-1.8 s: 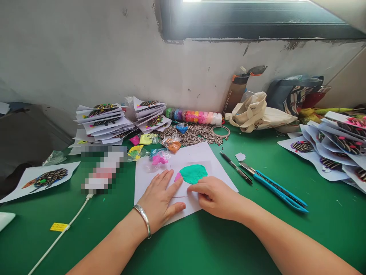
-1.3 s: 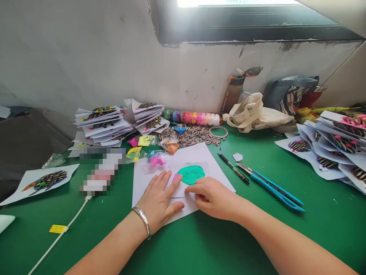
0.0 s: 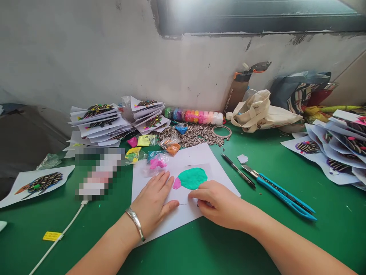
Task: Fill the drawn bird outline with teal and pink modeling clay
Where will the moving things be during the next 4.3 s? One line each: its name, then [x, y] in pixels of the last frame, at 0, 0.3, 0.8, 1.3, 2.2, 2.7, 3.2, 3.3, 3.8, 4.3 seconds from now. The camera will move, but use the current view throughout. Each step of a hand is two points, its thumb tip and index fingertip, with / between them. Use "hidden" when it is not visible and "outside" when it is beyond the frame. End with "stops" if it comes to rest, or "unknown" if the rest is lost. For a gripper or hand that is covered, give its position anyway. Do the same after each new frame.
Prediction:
left hand: [176, 201]/[174, 179] [177, 203]/[176, 180] [176, 201]/[177, 179] [176, 201]/[178, 179] [175, 203]/[176, 184] [172, 202]/[175, 188] stops

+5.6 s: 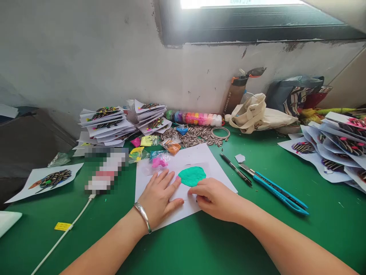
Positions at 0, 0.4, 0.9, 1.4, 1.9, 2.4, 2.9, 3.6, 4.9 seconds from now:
small plastic bag of dark clay: [170, 137] [170, 137] [170, 137] [170, 137] [170, 137] [170, 137] [169, 142] [165, 168] [163, 183]
left hand: [180, 199]/[181, 180] [183, 199]/[183, 177] [190, 197]/[191, 177] [178, 185]/[179, 172] [169, 179]/[174, 178] [173, 186]/[177, 190] [175, 188]/[178, 192] [164, 167]/[165, 158] [172, 177]/[167, 178]
right hand: [201, 197]/[190, 200] [201, 198]/[191, 201] [200, 197]/[194, 202] [210, 162]/[205, 160] [206, 161]/[203, 159] [172, 142]/[174, 136] [173, 137]/[173, 138] [178, 168]/[183, 171] [178, 186]/[172, 181]

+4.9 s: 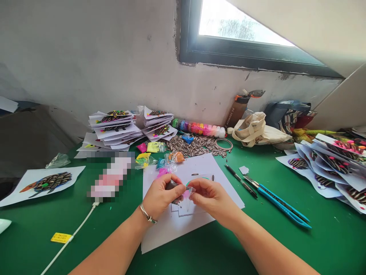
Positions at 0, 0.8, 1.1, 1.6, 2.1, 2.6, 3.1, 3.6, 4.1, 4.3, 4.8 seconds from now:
left hand: [189, 185]/[181, 186] [190, 187]/[183, 188] [190, 189]/[186, 188] [190, 189]/[186, 187] [190, 187]/[186, 187] [184, 181]/[179, 181] [181, 176]/[174, 177] [184, 178]/[177, 179] stops
right hand: [192, 195]/[186, 189] [193, 193]/[187, 189] [192, 195]/[184, 192] [195, 192]/[188, 193] [193, 194]/[186, 194] [196, 191]/[193, 179] [196, 181]/[193, 180] [196, 186]/[192, 183] [195, 187]/[192, 183] stops

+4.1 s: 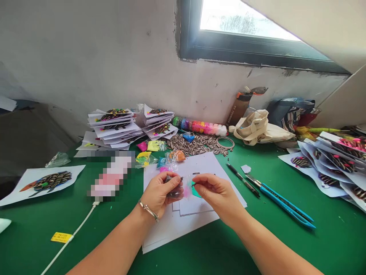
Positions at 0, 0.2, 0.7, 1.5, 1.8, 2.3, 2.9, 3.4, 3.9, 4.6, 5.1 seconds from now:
small plastic bag of dark clay: [178, 187] [177, 187] [178, 187] [178, 188] [179, 188] [183, 195] [181, 192] [181, 193] [179, 192] [175, 186] [171, 182]
left hand: [184, 176]/[177, 178] [184, 176]/[177, 178] [183, 176]/[178, 177] [182, 175]/[177, 177] [185, 176]/[179, 179] [190, 181]/[187, 185] [188, 179]/[184, 185] [193, 189]/[186, 182] [191, 189]/[184, 182] [183, 180]/[178, 176] [177, 177]/[173, 172]
right hand: [197, 186]/[193, 182] [196, 186]/[194, 184] [195, 186]/[191, 185] [192, 190]/[187, 190] [191, 187]/[188, 188] [192, 189]/[190, 196] [191, 191]/[190, 195] [192, 191]/[186, 191] [193, 192]/[186, 190] [195, 182]/[196, 183] [199, 178]/[203, 185]

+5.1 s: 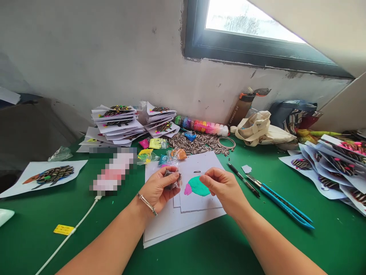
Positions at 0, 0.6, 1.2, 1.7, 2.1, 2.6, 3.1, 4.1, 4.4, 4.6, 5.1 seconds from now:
small plastic bag of dark clay: [173, 179] [172, 179] [172, 178] [171, 178] [172, 177] [171, 178] [172, 178] [171, 178] [171, 178] [172, 179] [179, 185]
right hand: [201, 176]/[204, 183] [195, 180]/[199, 186] [194, 183]/[198, 187] [196, 183]/[192, 184] [194, 187]/[191, 191] [192, 188]/[187, 191] [192, 189]/[187, 194] [196, 192]/[186, 193] [197, 191]/[187, 193] [197, 190]/[188, 193] [189, 187]/[189, 196]

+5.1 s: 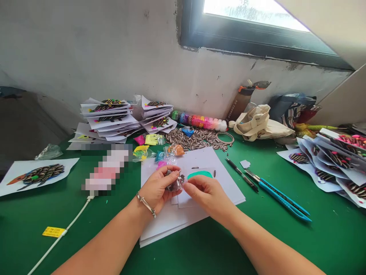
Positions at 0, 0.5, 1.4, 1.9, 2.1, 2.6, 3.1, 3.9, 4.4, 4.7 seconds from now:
paper card with teal and pink clay bird: [198, 186] [198, 186] [198, 186] [197, 190] [189, 191] [193, 192] [193, 191] [187, 180] [185, 187] [184, 184]
small plastic bag of dark clay: [176, 182] [174, 168] [179, 166] [179, 166] [179, 166] [179, 166] [179, 166] hidden hidden hidden
small plastic bag of yellow clay: [141, 152] [143, 155] [160, 152] [184, 163] [177, 156] [172, 164] [157, 158] [166, 164] [167, 164] [171, 168]
tiny dark clay ball: [188, 184] [188, 184] [188, 184] [182, 183] [175, 180] [179, 185] [178, 185] [175, 184] [171, 189] [170, 186]
left hand: [181, 172]/[178, 169] [148, 158]/[150, 149] [152, 159]/[153, 155] [178, 162]/[176, 160] [170, 155]/[167, 155] [171, 163]/[167, 163] [153, 154]/[152, 155] [164, 161]/[162, 161] [163, 159]/[161, 161] [170, 165]/[170, 165]
right hand: [186, 184]/[186, 193] [187, 170]/[189, 181] [217, 171]/[209, 163] [217, 179]/[201, 172] [214, 180]/[196, 176] [201, 171]/[188, 170] [187, 158]/[175, 160] [204, 158]/[195, 156] [203, 164]/[191, 162] [186, 165]/[175, 155]

